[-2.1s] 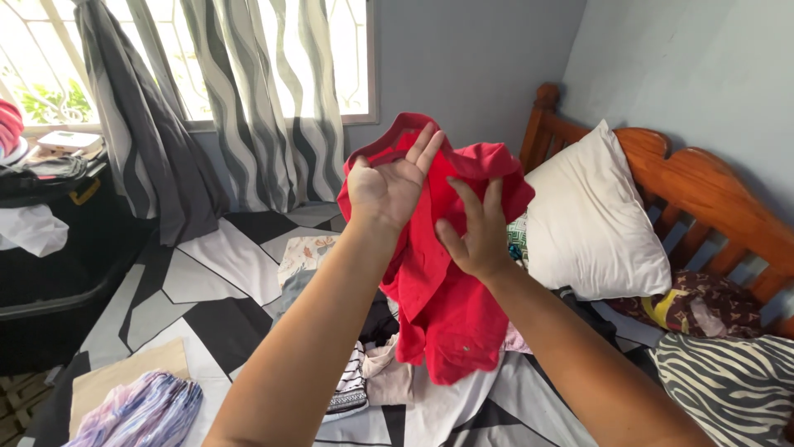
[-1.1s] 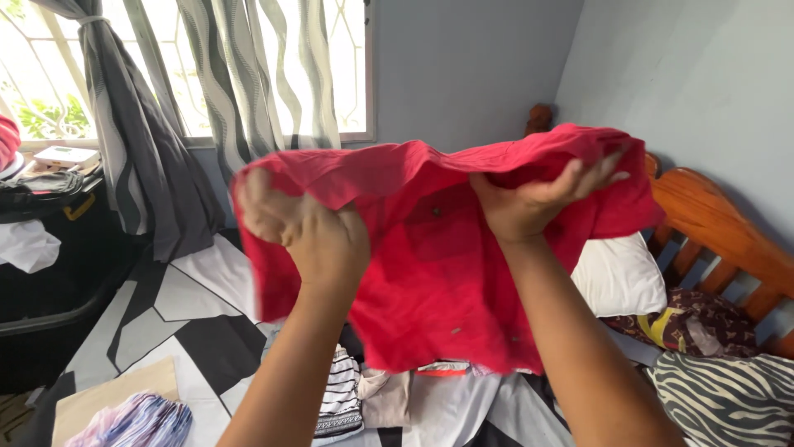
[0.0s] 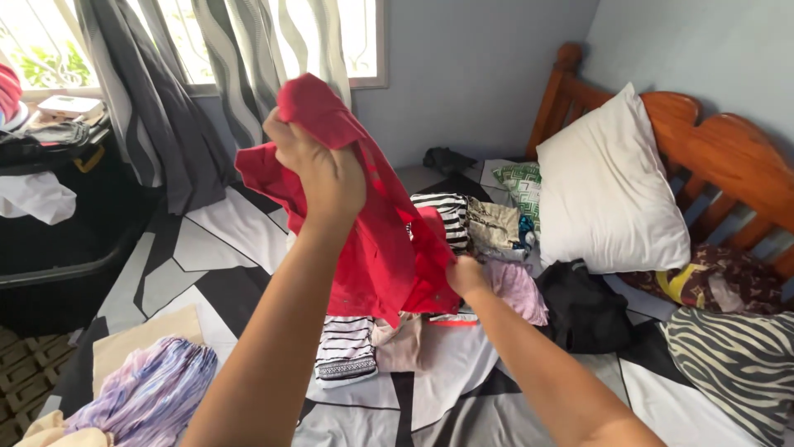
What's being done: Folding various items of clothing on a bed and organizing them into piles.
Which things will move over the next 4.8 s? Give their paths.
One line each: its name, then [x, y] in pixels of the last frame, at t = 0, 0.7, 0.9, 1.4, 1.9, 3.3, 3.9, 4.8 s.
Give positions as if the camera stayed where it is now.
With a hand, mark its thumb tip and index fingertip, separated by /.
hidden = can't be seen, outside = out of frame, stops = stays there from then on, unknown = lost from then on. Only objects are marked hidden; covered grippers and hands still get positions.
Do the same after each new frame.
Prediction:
red button-up shirt: [370, 223] [367, 224] [372, 227] [393, 181] [451, 197] [381, 205] [408, 336] [432, 371]
left hand: [331, 132]/[315, 100] [333, 178]/[287, 114] [332, 195]/[285, 124] [314, 164]/[228, 178] [357, 130]/[276, 147] [360, 229]/[361, 203] [407, 392]/[407, 368] [420, 374]/[388, 359]
right hand: [445, 264]/[450, 267] [441, 187]/[455, 131] [445, 207]/[431, 169] [485, 159]/[516, 136] [465, 165]/[531, 141] [388, 178]/[390, 170] [437, 357]/[413, 366] [456, 381]/[496, 380]

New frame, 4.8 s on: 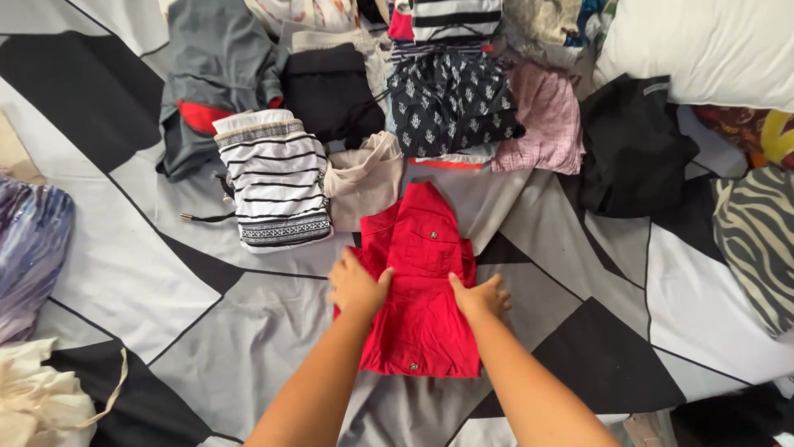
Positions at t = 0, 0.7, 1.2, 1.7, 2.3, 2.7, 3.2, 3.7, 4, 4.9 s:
red button-up shirt: [417, 288] [413, 273] [262, 183] [255, 319] stops
purple and pink streaked top: [27, 255] [27, 255] [27, 255] [27, 255] outside [88, 80] hidden hidden outside outside
left hand: [396, 276]/[349, 249] [392, 282]/[396, 269] [269, 211]/[265, 193] [170, 230]/[136, 204] [103, 241]/[41, 211] [10, 333]/outside unknown
right hand: [444, 281]/[496, 279] [438, 270]/[431, 265] [325, 185]/[328, 181] [309, 185]/[332, 145] [165, 270]/[154, 210] [206, 80]/[190, 51] unknown

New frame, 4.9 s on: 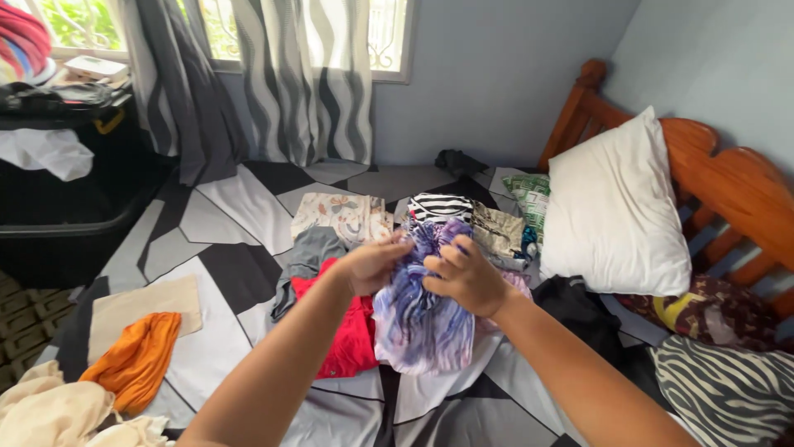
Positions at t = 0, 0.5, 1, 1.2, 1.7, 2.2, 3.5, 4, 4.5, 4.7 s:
purple and pink streaked top: [424, 304] [422, 319] [416, 312] [419, 319] [411, 341] [405, 325] [446, 252] [468, 217] [441, 260] [438, 262]
left hand: [409, 247]/[414, 245] [415, 242]/[415, 226] [382, 268]/[382, 242] [389, 279]/[390, 271] [404, 263]/[408, 274] [387, 224]/[402, 246] [349, 105]/[397, 118] [424, 146]/[421, 130] [407, 130]/[418, 136] [406, 128]/[408, 139]
right hand: [439, 286]/[431, 282] [435, 285]/[450, 250] [444, 255]/[437, 247] [451, 251]/[441, 246] [450, 260]/[442, 270] [434, 251]/[431, 256] [502, 93]/[494, 97] [574, 18]/[554, 37] [525, 202]/[532, 200] [548, 150]/[564, 136]

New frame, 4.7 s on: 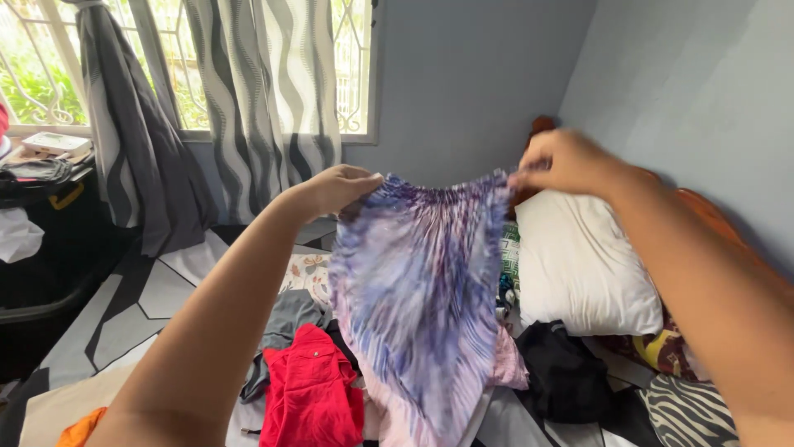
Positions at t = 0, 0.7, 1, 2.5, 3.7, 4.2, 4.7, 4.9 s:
purple and pink streaked top: [422, 298] [445, 300] [429, 301] [481, 260] [419, 358] [422, 308] [424, 265] [418, 250]
left hand: [384, 175]/[385, 185] [365, 178]/[351, 179] [344, 152]/[366, 201] [389, 316]/[380, 310] [351, 281]/[364, 294] [285, 221]/[280, 218] [288, 196]/[297, 199] [264, 173]/[268, 163]
right hand: [512, 189]/[525, 176] [524, 143]/[502, 170] [490, 202]/[507, 129] [565, 78]/[543, 106] [504, 296]/[492, 300] [548, 237]/[555, 232] [567, 204]/[562, 200] [584, 196]/[589, 188]

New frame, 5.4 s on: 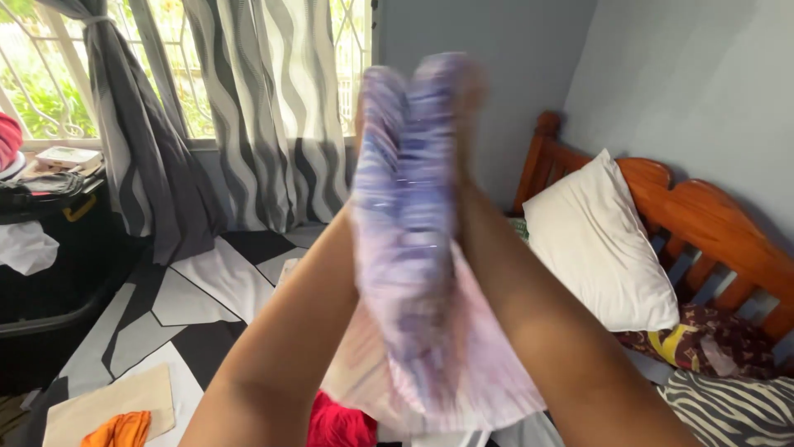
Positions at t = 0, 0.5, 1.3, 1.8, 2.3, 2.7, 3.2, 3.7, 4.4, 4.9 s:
purple and pink streaked top: [416, 255] [388, 261] [455, 392] [449, 394] [454, 400] [426, 367] [333, 340] [317, 377] stops
orange T-shirt: [119, 432] [119, 432] [119, 432] [119, 432] [119, 432] [119, 432] [119, 432] [157, 427] [268, 380] [434, 323]
left hand: [270, 145]/[258, 118] [327, 172]/[356, 168] outside/[425, 444] [417, 388]/[426, 375] [439, 425]/[405, 426] [401, 385]/[402, 384] [321, 379]/[315, 379] [186, 444]/[184, 432] [246, 377]/[231, 381] [386, 322]/[373, 306]
right hand: [443, 95]/[449, 71] [400, 169]/[405, 173] outside [476, 395]/[485, 397] outside [443, 400]/[441, 395] [370, 374]/[372, 367] [300, 415]/[309, 374] [318, 424]/[327, 392] [408, 328]/[415, 311]

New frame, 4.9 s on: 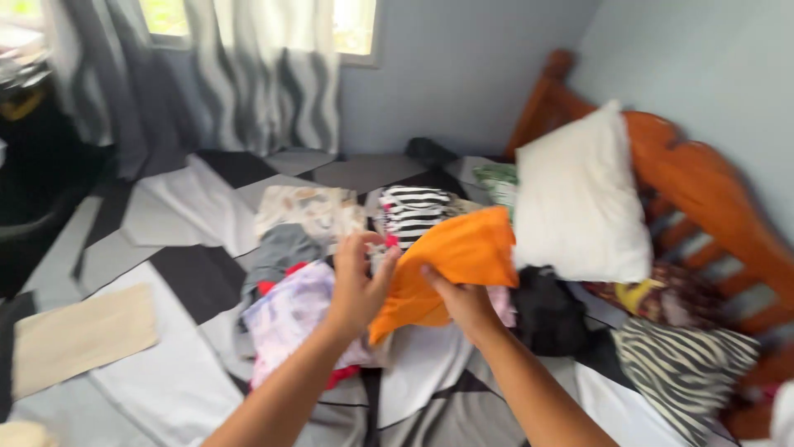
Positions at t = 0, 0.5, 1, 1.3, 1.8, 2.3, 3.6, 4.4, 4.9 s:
orange T-shirt: [447, 267] [478, 295] [448, 276] [445, 306] [415, 237] [463, 298] [348, 212] [370, 352] [372, 358]
left hand: [404, 268]/[390, 250] [404, 240]/[412, 245] [425, 173]/[432, 185] [472, 126]/[487, 149] [303, 42]/[244, 64] [482, 170]/[463, 197] outside [231, 344]/[221, 370] [335, 351]/[348, 334]
right hand: [424, 273]/[430, 255] [537, 284]/[542, 263] [537, 290]/[566, 276] [468, 291]/[463, 259] [528, 259]/[521, 251] [526, 248]/[554, 224] [497, 294]/[493, 287] [490, 373]/[479, 369] [445, 356]/[438, 341]

